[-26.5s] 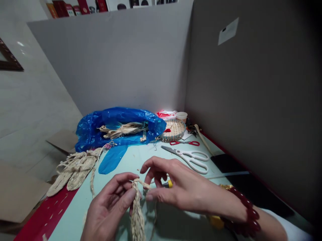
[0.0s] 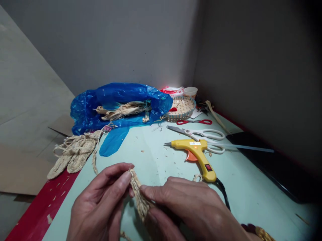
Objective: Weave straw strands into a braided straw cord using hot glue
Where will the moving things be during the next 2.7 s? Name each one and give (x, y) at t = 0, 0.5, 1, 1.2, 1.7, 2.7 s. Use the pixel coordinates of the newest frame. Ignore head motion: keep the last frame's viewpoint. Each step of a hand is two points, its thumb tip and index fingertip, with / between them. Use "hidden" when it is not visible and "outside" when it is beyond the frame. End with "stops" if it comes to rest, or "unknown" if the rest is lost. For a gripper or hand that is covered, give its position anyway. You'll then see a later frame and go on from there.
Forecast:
braided straw piece with trailing cord: (140, 197) (143, 206) (142, 206) (141, 206) (138, 200) (149, 187)
left hand: (136, 173)/(126, 165) (132, 173)/(126, 165) (131, 172)/(125, 164) (133, 173)/(125, 165) (130, 168)/(123, 163) (150, 172)/(149, 163)
right hand: (152, 205)/(144, 205) (154, 203)/(140, 201) (154, 206)/(140, 202) (153, 208)/(140, 204) (150, 212)/(136, 194) (161, 190)/(144, 177)

